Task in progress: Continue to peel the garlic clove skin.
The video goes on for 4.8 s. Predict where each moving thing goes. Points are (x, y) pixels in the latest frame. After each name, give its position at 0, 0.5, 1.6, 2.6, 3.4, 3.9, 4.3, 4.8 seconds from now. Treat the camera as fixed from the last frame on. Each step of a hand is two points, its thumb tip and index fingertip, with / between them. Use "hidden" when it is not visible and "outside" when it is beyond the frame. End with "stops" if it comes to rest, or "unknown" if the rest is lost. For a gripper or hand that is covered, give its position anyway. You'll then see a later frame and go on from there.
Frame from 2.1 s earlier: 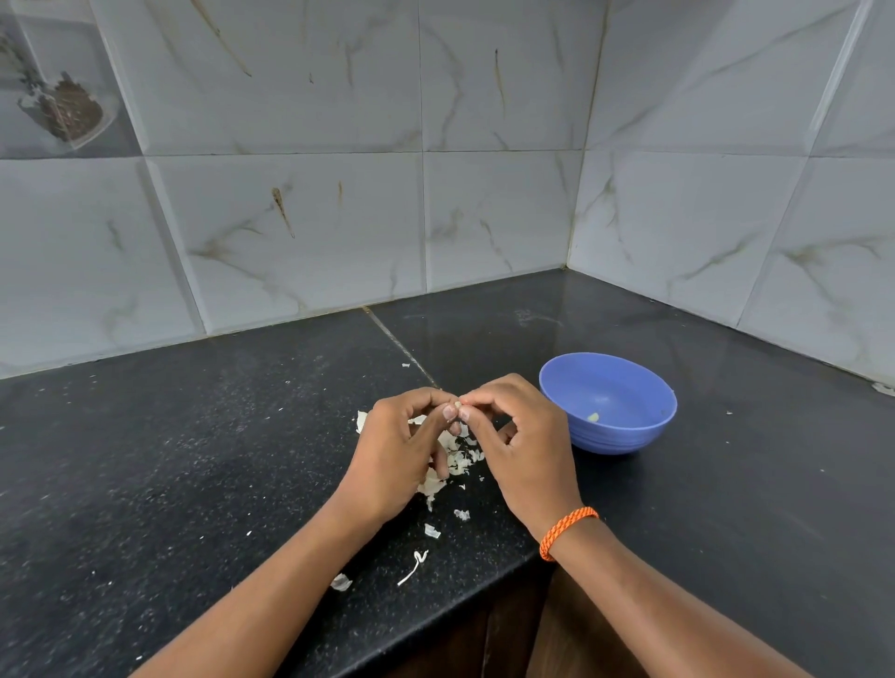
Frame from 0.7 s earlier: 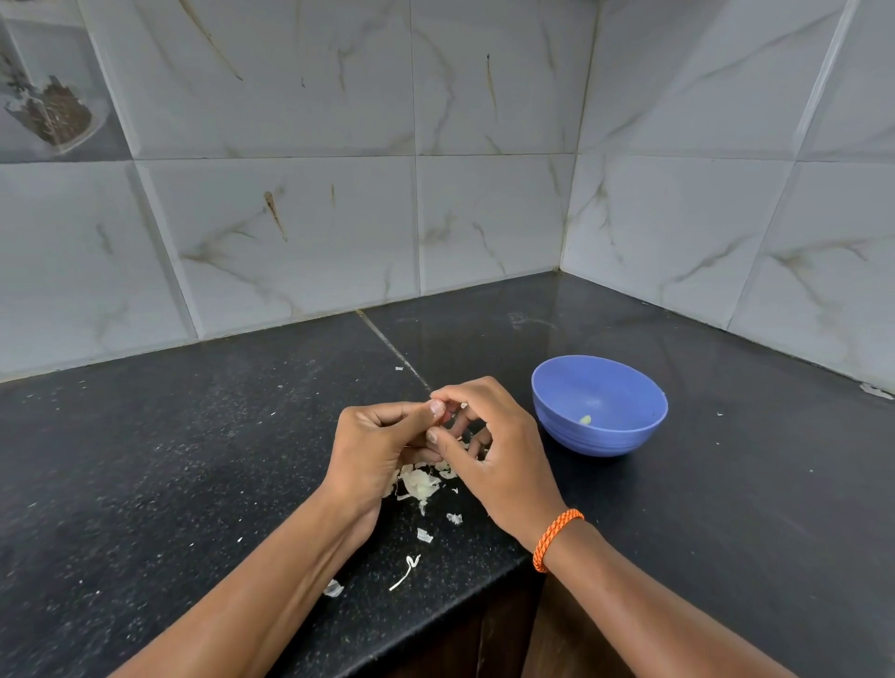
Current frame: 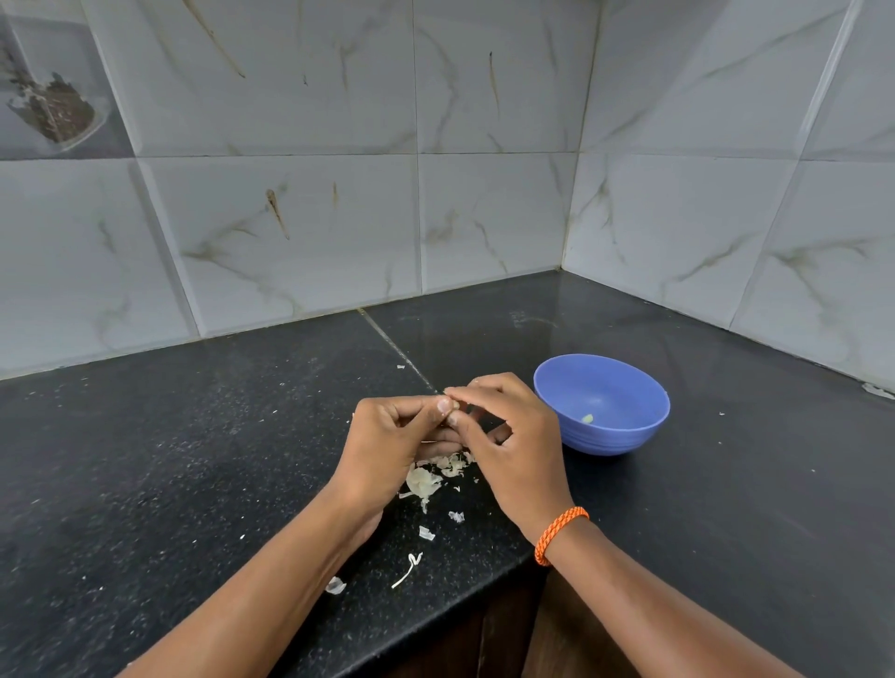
small garlic clove: (454, 404) (453, 403) (448, 405) (448, 414) (528, 389) (574, 375) (584, 393) (597, 416)
left hand: (447, 402)/(461, 409) (446, 402)/(456, 411) (447, 413)/(444, 405) (445, 421)/(443, 413) (445, 412)/(447, 408) (409, 415)/(422, 411) (381, 432)/(388, 431) (380, 456)/(382, 452)
right hand: (459, 410)/(454, 388) (468, 406)/(457, 390) (471, 403)/(462, 384) (491, 390)/(463, 363) (489, 380)/(483, 333) (590, 375)/(561, 337) (543, 357)/(538, 354) (373, 457)/(379, 460)

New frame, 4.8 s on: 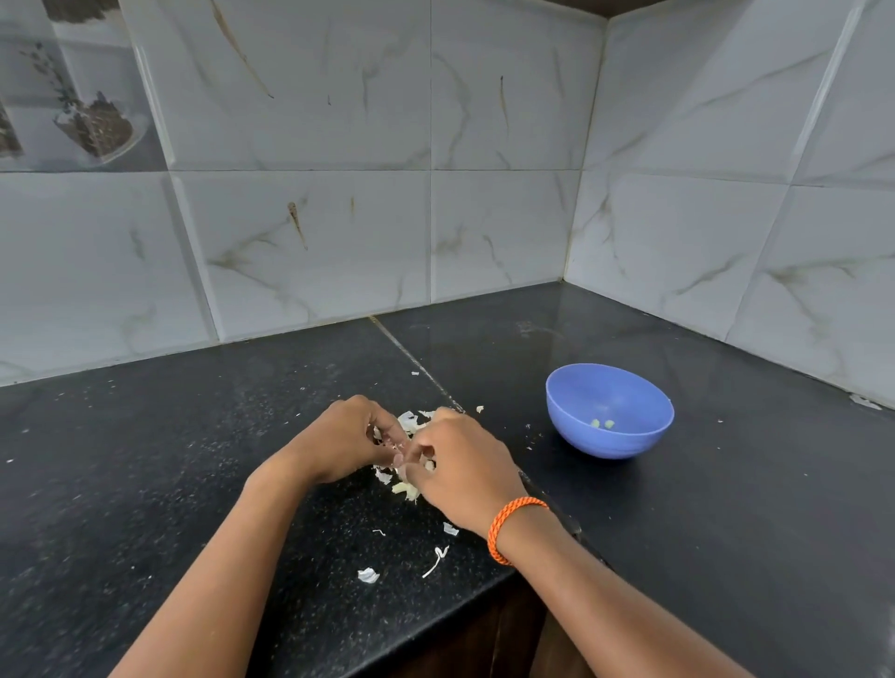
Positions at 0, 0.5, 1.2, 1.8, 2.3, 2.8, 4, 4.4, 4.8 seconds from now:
left hand: (402, 457)/(405, 454) (406, 412)/(418, 420) (463, 437)/(453, 426) (454, 419)/(451, 410) (458, 414)/(452, 415) (462, 420)/(453, 411) (461, 419)/(458, 416) (454, 433)/(462, 426) (445, 414)/(456, 404)
right hand: (399, 458)/(404, 461) (412, 436)/(404, 443) (470, 427)/(463, 421) (464, 420)/(458, 415) (455, 417)/(458, 419) (462, 418)/(461, 408) (472, 416)/(461, 404) (492, 432)/(485, 432) (515, 397)/(514, 408)

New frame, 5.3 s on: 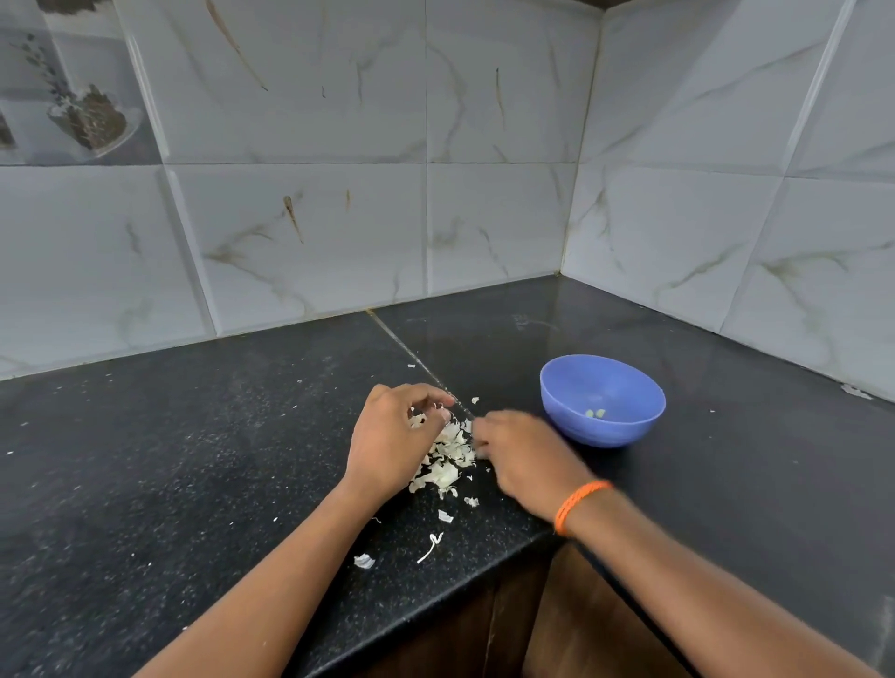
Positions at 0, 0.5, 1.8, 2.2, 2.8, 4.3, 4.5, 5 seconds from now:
left hand: (446, 407)/(456, 400) (459, 424)/(466, 423) (463, 416)/(457, 445) (465, 410)/(472, 410) (476, 426)/(467, 426) (432, 400)/(449, 378) (429, 397)/(449, 379) (461, 410)/(469, 414)
right hand: (485, 447)/(482, 457) (498, 405)/(489, 415) (482, 419)/(468, 429) (481, 414)/(469, 399) (477, 433)/(471, 420) (490, 420)/(481, 430) (491, 384)/(492, 396) (478, 419)/(470, 410)

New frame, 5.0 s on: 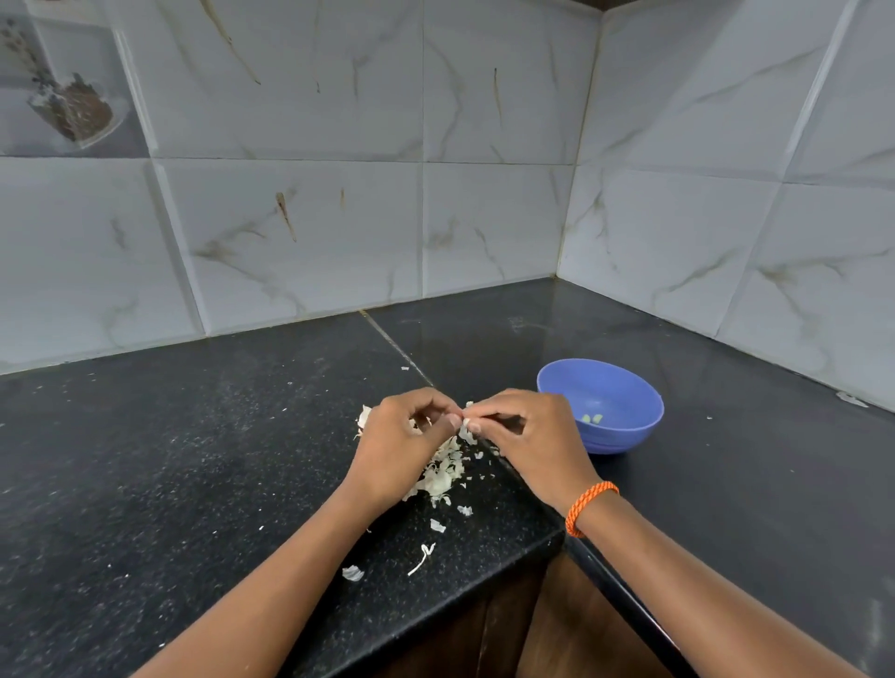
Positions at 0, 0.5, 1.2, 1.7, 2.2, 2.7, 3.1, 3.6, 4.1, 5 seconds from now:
left hand: (455, 414)/(463, 419) (460, 420)/(454, 424) (452, 412)/(447, 426) (447, 402)/(446, 414) (436, 406)/(444, 395) (459, 419)/(450, 414) (455, 409)/(467, 426) (455, 411)/(464, 419) (460, 417)/(469, 425) (460, 409)/(461, 419)
right hand: (472, 424)/(464, 415) (469, 422)/(464, 397) (458, 429)/(455, 395) (466, 417)/(462, 388) (475, 416)/(468, 388) (476, 416)/(469, 404) (470, 422)/(470, 411) (469, 417)/(464, 408) (471, 422)/(470, 426) (469, 413)/(472, 414)

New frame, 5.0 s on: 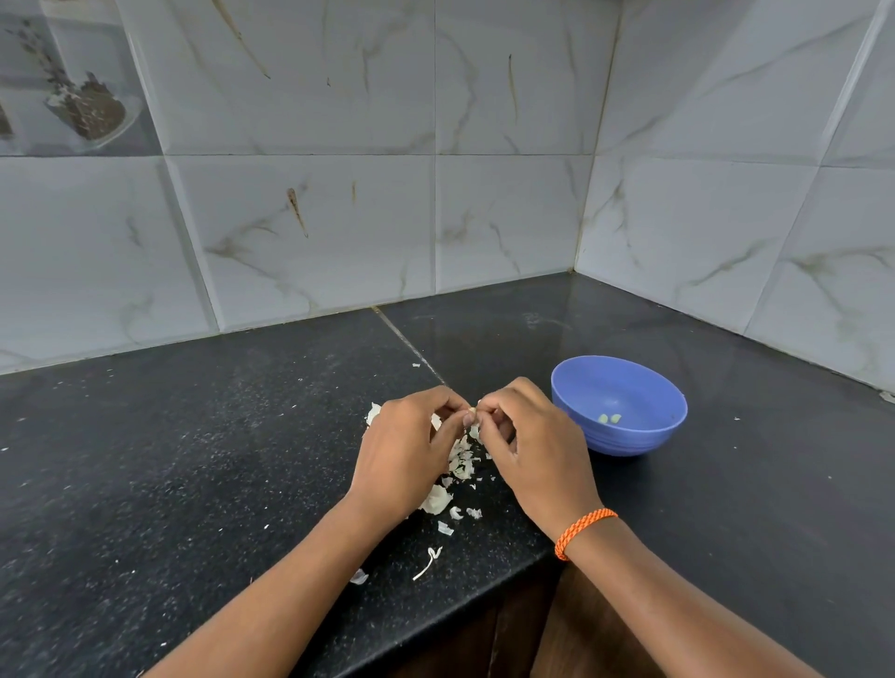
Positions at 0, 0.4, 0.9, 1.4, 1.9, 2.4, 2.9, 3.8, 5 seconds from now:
left hand: (471, 408)/(472, 418) (472, 407)/(479, 419) (459, 401)/(472, 411) (460, 403)/(475, 410) (471, 414)/(477, 396) (460, 414)/(469, 406) (458, 416)/(460, 401) (462, 421)/(466, 406) (462, 429)/(473, 409)
right hand: (479, 413)/(483, 414) (481, 414)/(492, 419) (507, 399)/(481, 403) (476, 409)/(481, 415) (501, 398)/(483, 412) (492, 408)/(479, 383) (492, 411)/(483, 383) (498, 412)/(473, 402) (478, 418)/(469, 407)

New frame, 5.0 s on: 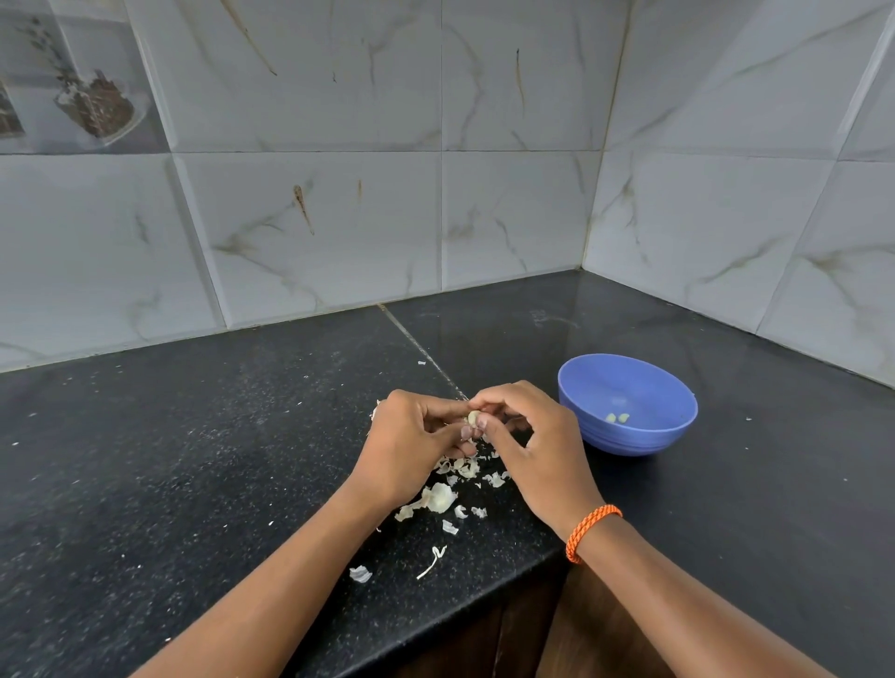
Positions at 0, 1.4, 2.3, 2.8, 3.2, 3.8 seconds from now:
left hand: (467, 427)/(478, 407) (473, 417)/(468, 411) (474, 412)/(476, 394) stops

